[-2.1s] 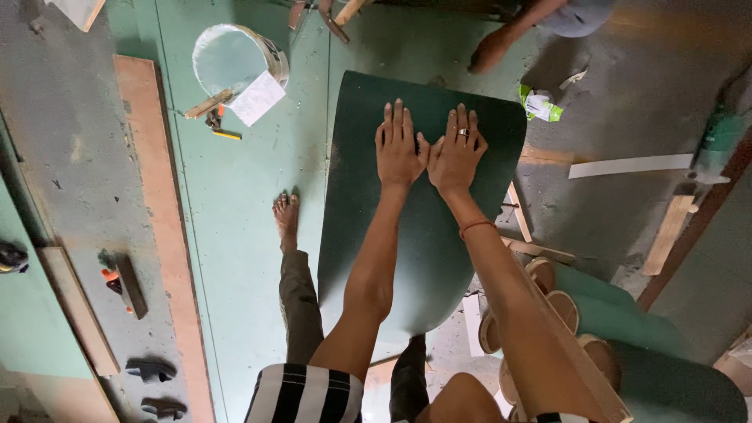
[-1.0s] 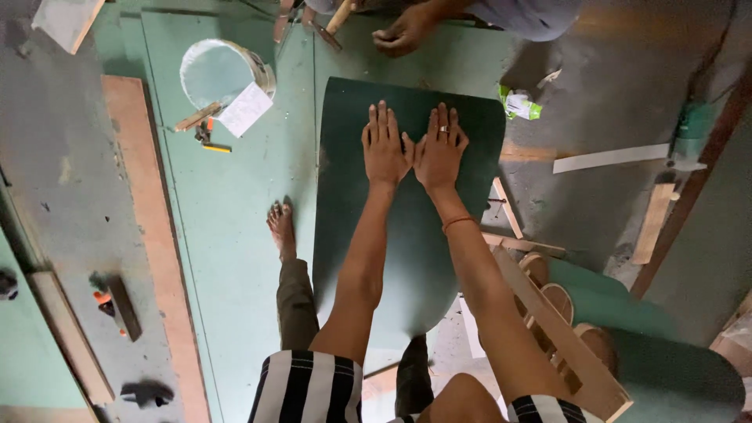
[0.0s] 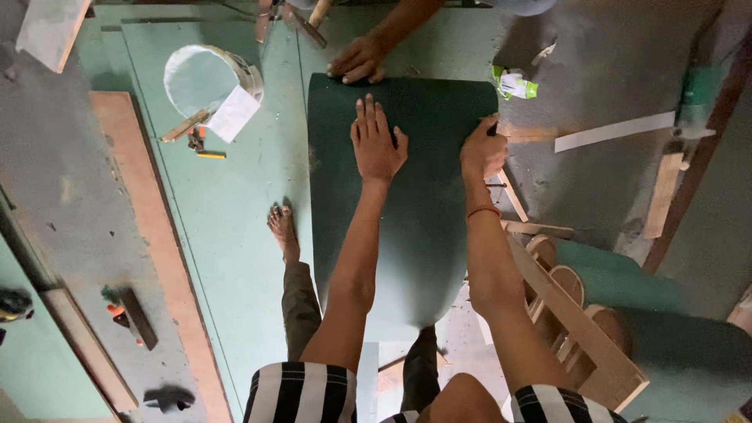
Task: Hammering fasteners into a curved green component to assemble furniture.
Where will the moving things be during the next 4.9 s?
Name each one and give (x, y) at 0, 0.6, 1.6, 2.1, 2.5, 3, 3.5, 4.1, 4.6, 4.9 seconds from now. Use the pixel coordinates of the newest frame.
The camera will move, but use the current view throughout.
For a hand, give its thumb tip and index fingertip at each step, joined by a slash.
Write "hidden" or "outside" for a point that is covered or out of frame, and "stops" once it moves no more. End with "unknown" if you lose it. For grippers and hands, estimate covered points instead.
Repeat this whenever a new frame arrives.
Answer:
curved dark green sheet: (395, 202) (398, 199) (397, 200) (397, 198) (395, 195) (398, 195) (399, 195) (387, 191) (382, 172) (383, 166)
left hand: (393, 126)/(373, 102) (391, 128)/(373, 103) (389, 128)/(370, 103) (387, 126)/(369, 104) (387, 126)/(369, 104) (360, 120)/(334, 107) (328, 115)/(303, 132) (323, 111)/(299, 123) (322, 107)/(298, 117) (317, 106)/(304, 124)
right hand: (493, 110)/(484, 140) (492, 111)/(482, 142) (489, 109)/(481, 140) (489, 109)/(479, 140) (489, 110)/(477, 140) (489, 107)/(476, 137) (490, 108)/(477, 138) (448, 104)/(485, 98) (380, 112)/(388, 76) (384, 117)/(392, 83)

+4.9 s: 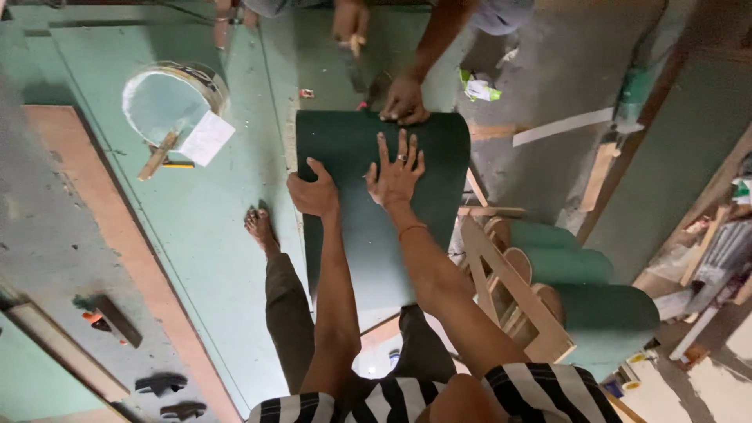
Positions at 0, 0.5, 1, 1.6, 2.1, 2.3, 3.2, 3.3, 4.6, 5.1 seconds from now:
right hand: (375, 163)/(382, 132) (376, 164)/(383, 134) (376, 163)/(387, 139) (377, 164)/(388, 139) (379, 164)/(390, 138) (379, 162)/(389, 136) (380, 162)/(391, 136) (380, 162)/(391, 136) (381, 160)/(391, 135) (385, 157)/(393, 144)

